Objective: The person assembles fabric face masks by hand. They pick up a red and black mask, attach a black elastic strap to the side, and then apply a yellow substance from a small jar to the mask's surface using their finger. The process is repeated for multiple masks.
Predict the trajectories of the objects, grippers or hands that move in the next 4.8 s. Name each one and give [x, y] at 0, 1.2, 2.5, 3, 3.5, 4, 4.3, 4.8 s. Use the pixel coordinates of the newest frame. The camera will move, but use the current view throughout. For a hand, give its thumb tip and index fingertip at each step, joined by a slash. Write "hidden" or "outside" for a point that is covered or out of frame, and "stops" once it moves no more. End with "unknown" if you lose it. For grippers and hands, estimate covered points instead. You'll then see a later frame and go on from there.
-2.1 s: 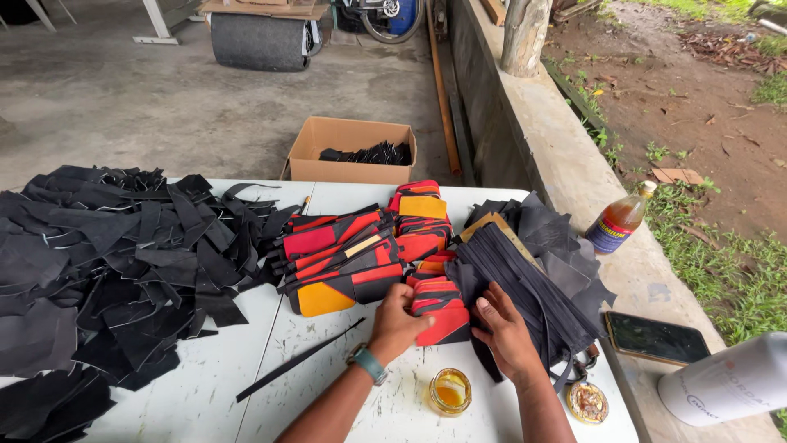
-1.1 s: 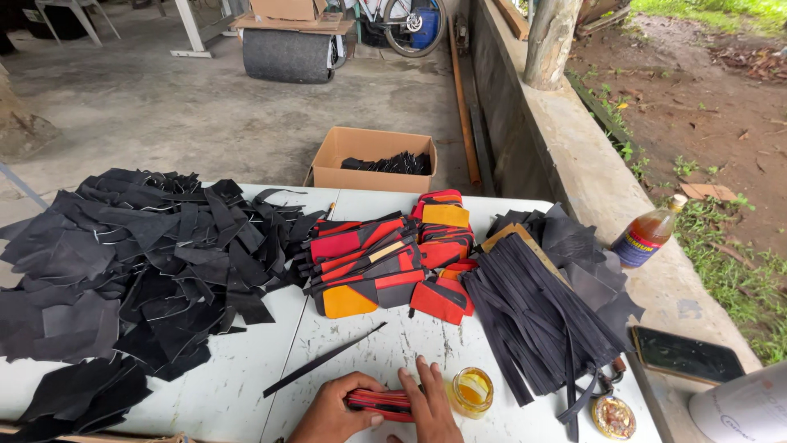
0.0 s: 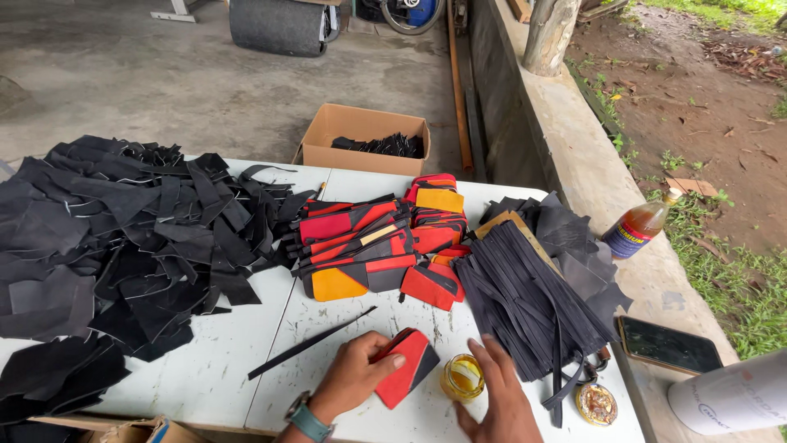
stack of red and black fabric pieces: [405, 369] [436, 368] [426, 362] stops
red fabric piece with black corner: [405, 367] [435, 366] [425, 360] stops
small glass jar of yellow glue: [464, 377] [491, 346] stops
left hand: [401, 358]/[392, 355] [436, 396]/[434, 342] [415, 362]/[422, 337] stops
right hand: [460, 408]/[473, 348] [511, 384]/[501, 340] [460, 425]/[444, 353] [464, 434]/[439, 369] [474, 404]/[468, 361] [509, 383]/[487, 356] [533, 402]/[504, 358] outside/[426, 378]

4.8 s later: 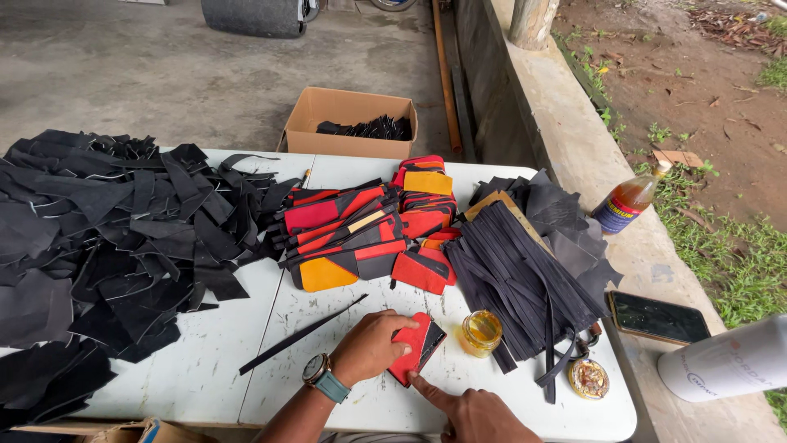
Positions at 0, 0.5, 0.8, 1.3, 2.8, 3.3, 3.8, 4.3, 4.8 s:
red fabric piece with black corner: [416, 348] [417, 346] [416, 348] [419, 348] [418, 348] [414, 349] [354, 330] stops
left hand: [410, 348]/[415, 324] [409, 348]/[415, 324] [410, 350]/[415, 326] [409, 351]/[415, 326] [410, 349]/[417, 324] [406, 348]/[412, 326] [350, 321]/[348, 306] [406, 344]/[394, 336] [413, 348]/[415, 324]
right hand: [459, 429]/[419, 366] [453, 417]/[419, 375] [466, 397]/[435, 352] [499, 356]/[488, 331] [455, 421]/[419, 371] [472, 383]/[454, 333] [503, 372]/[494, 318] [498, 367]/[477, 341] [530, 383]/[506, 343]

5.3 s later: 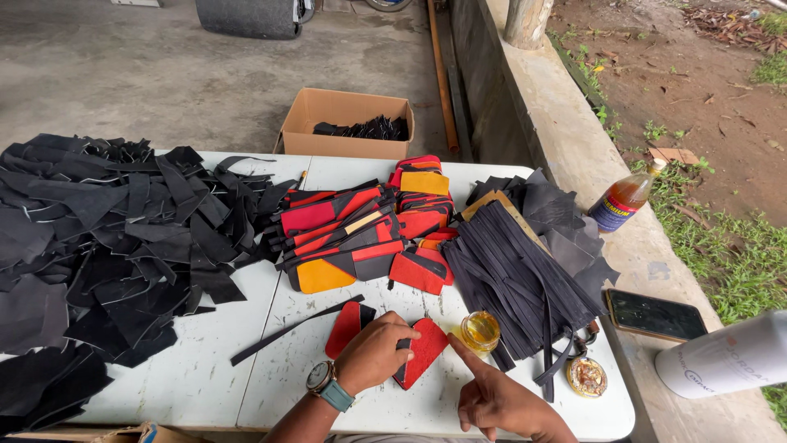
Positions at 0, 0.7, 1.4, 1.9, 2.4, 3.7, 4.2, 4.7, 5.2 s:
red and grey fabric piece: [419, 351] [421, 350] [420, 348] [419, 348] [420, 352] [348, 325] [340, 330] [342, 323] [342, 323]
left hand: [411, 353]/[416, 336] [413, 354]/[416, 335] [413, 353]/[413, 328] [412, 351]/[406, 329] [413, 353]/[404, 334] [348, 313]/[340, 300] [337, 324]/[325, 310] [402, 356]/[414, 339] [403, 355]/[414, 339]
right hand: [481, 420]/[453, 335] [455, 429]/[424, 370] [461, 418]/[422, 377] [451, 424]/[413, 384] [458, 402]/[436, 363] [509, 374]/[487, 337] [502, 432]/[467, 347] [467, 409]/[449, 331] [460, 438]/[425, 379]

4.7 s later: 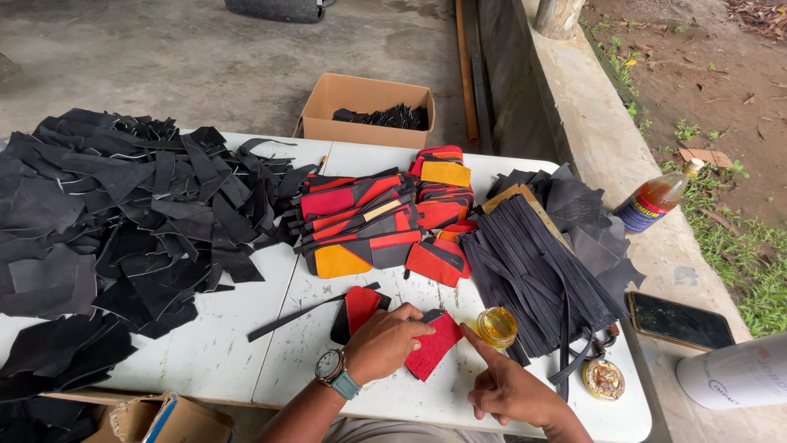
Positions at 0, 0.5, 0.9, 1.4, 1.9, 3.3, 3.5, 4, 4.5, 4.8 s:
crimson fabric piece with dark tip: [432, 343] [433, 343] [435, 343] [435, 343] [436, 343] [437, 335] [436, 336] [392, 313] [352, 315] [357, 318]
left hand: [418, 348]/[430, 332] [419, 347]/[430, 331] [425, 340]/[417, 326] [427, 341]/[433, 322] [425, 343]/[437, 323] [427, 341]/[437, 321] [426, 340]/[436, 319] [387, 305]/[389, 290] [345, 308]/[344, 289] [349, 315]/[343, 291]
right hand: [482, 405]/[466, 326] [471, 433]/[439, 372] [481, 402]/[466, 349] [509, 351]/[499, 334] [479, 407]/[452, 343] [457, 409]/[425, 369] [470, 395]/[445, 341] [507, 367]/[493, 321] [526, 365]/[503, 337] [543, 373]/[516, 334]

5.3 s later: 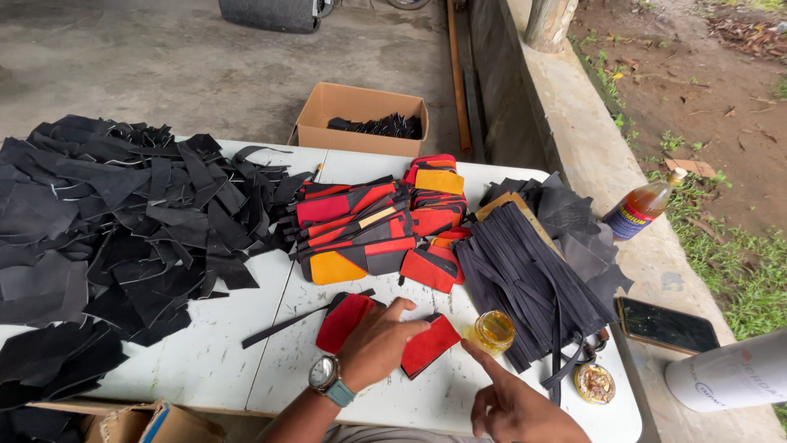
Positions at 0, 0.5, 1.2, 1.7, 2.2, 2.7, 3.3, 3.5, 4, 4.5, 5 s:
red fabric piece with dark edge: [429, 343] [432, 339] [431, 341] [429, 341] [431, 339] [431, 340] [432, 340] [421, 332] [340, 311] [340, 317] [340, 317]
left hand: [402, 340]/[424, 325] [404, 346]/[431, 333] [416, 346]/[428, 336] [423, 345]/[424, 326] [424, 344]/[417, 323] [424, 345]/[416, 322] [426, 342]/[420, 324] [417, 327]/[406, 318] [333, 306]/[323, 295] [385, 323]/[393, 315] [405, 344]/[426, 334]
right hand: [498, 429]/[466, 346] [477, 409]/[459, 337] [464, 417]/[443, 342] [454, 421]/[419, 371] [456, 411]/[421, 365] [476, 383]/[468, 330] [442, 410]/[414, 376] [483, 367]/[488, 335] [520, 362]/[498, 332] [552, 388]/[524, 339] [481, 406]/[463, 327]

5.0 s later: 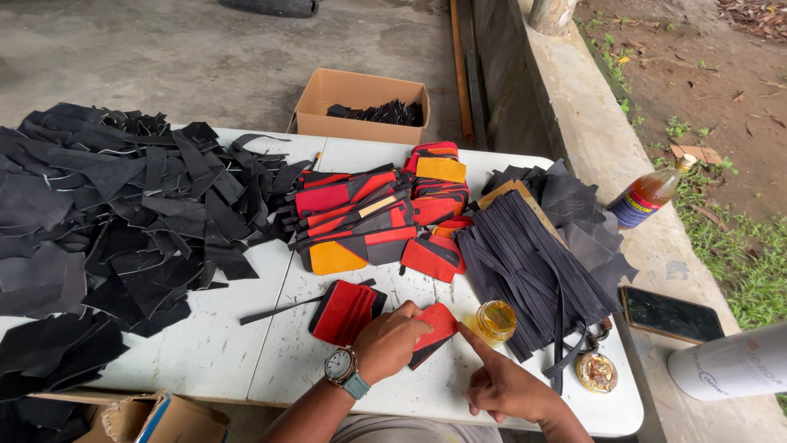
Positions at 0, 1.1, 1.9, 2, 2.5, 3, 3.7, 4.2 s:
coral red and black fabric piece: [430, 331] [432, 331] [432, 332] [432, 331] [435, 331] [435, 332] [430, 329] [329, 300]
left hand: [404, 339]/[426, 329] [422, 337]/[426, 331] [423, 336]/[425, 334] [424, 336]/[425, 334] [424, 338]/[425, 315] [424, 338]/[415, 323] [421, 328]/[414, 314] [321, 298]/[313, 288]
right hand: [480, 402]/[463, 323] [455, 415]/[430, 354] [473, 380]/[451, 328] [471, 383]/[450, 333] [467, 385]/[451, 335] [470, 382]/[451, 332] [454, 380]/[443, 347] [503, 352]/[488, 315]

